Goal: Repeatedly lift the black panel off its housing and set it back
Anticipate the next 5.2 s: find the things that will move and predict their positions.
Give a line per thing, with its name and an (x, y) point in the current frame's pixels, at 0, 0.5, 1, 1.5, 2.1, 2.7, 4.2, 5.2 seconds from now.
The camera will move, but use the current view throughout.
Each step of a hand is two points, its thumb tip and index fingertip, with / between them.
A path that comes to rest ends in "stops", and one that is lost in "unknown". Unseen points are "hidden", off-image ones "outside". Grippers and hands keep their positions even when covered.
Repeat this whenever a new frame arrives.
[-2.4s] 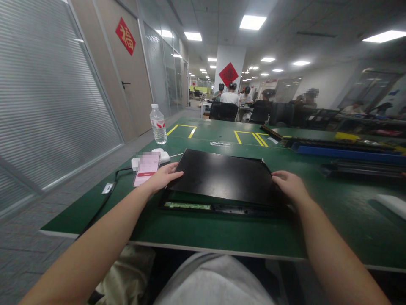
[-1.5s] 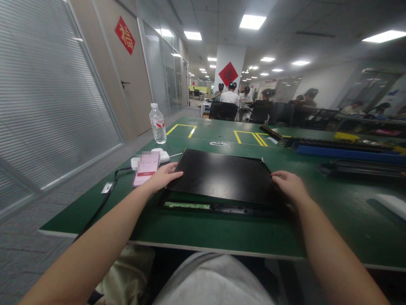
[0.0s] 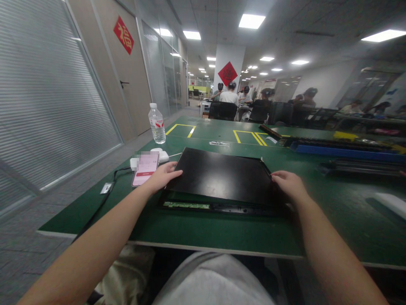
left hand: (185, 172)/(183, 165) (183, 171)/(181, 168) (185, 180)/(180, 172) (186, 181)/(181, 174) (185, 181)/(182, 164) (181, 199)/(188, 176) (177, 177)/(182, 174) (178, 176)/(184, 171)

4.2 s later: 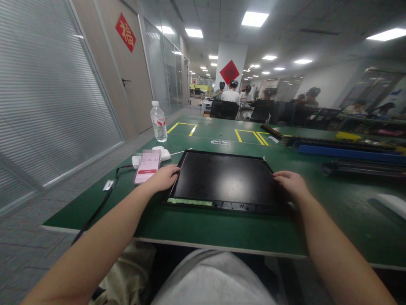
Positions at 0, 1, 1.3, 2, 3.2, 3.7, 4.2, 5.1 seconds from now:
flat black panel: (224, 177) (224, 176) (223, 176) (226, 168) stops
left hand: (178, 175)/(183, 172) (179, 175)/(185, 169) (185, 175)/(185, 164) (184, 170)/(182, 154) (184, 171)/(183, 156) stops
right hand: (276, 179)/(273, 176) (274, 182)/(273, 183) (273, 180)/(273, 179) (276, 179)/(278, 170) (277, 180)/(276, 170) (276, 180)/(275, 170) (276, 180)/(278, 173) (277, 177)/(282, 172)

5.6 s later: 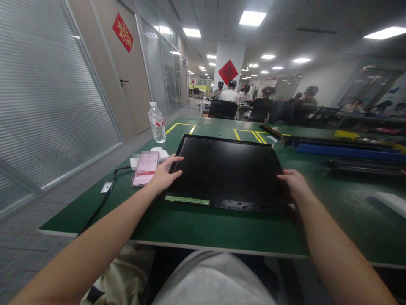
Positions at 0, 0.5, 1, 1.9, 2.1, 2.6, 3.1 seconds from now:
flat black panel: (226, 169) (226, 170) (226, 174) (223, 177) stops
right hand: (276, 177)/(280, 172) (276, 176)/(280, 173) (277, 179)/(277, 178) (275, 183)/(276, 181) stops

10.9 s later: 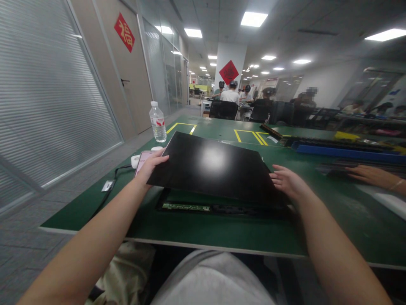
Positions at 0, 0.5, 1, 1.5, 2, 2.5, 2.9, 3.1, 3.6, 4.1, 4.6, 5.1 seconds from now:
flat black panel: (216, 168) (217, 171) (219, 173) (220, 175) stops
left hand: (171, 157)/(176, 147) (177, 163)/(180, 153) (181, 167)/(182, 157) (184, 170)/(184, 162) (184, 170)/(186, 163) (183, 172)/(183, 163) (185, 174)/(183, 164) (185, 174)/(183, 165) (185, 175)/(182, 165) (185, 174)/(181, 165) (185, 174)/(181, 165) (184, 168)/(181, 165)
right hand: (274, 174)/(272, 166) (274, 173)/(275, 170) (275, 174)/(277, 170) (275, 174)/(277, 171) (274, 175)/(275, 172) (275, 177)/(274, 174) (275, 178)/(273, 175) (275, 178)/(273, 176) (275, 178)/(272, 177) (275, 178)/(272, 177) (275, 178)/(272, 177) (280, 168)/(273, 176)

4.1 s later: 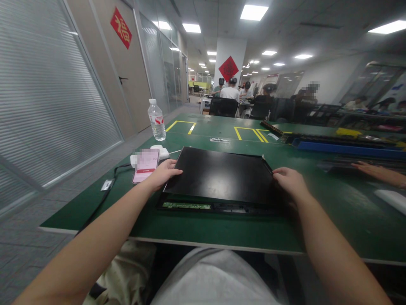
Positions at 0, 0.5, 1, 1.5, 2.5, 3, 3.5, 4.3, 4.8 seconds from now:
left hand: (185, 173)/(181, 164) (185, 173)/(181, 164) (184, 167)/(181, 163) (185, 167)/(182, 161) (184, 175)/(182, 171) (185, 175)/(182, 171) (184, 176)/(182, 171) (184, 177)/(183, 166) (183, 198)/(192, 175)
right hand: (276, 176)/(273, 174) (275, 176)/(272, 174) (281, 165)/(273, 173) (282, 164)/(273, 174) (277, 166)/(273, 174) (275, 169)/(273, 174) (274, 171)/(273, 175) (274, 175)/(273, 175) (266, 179)/(261, 174)

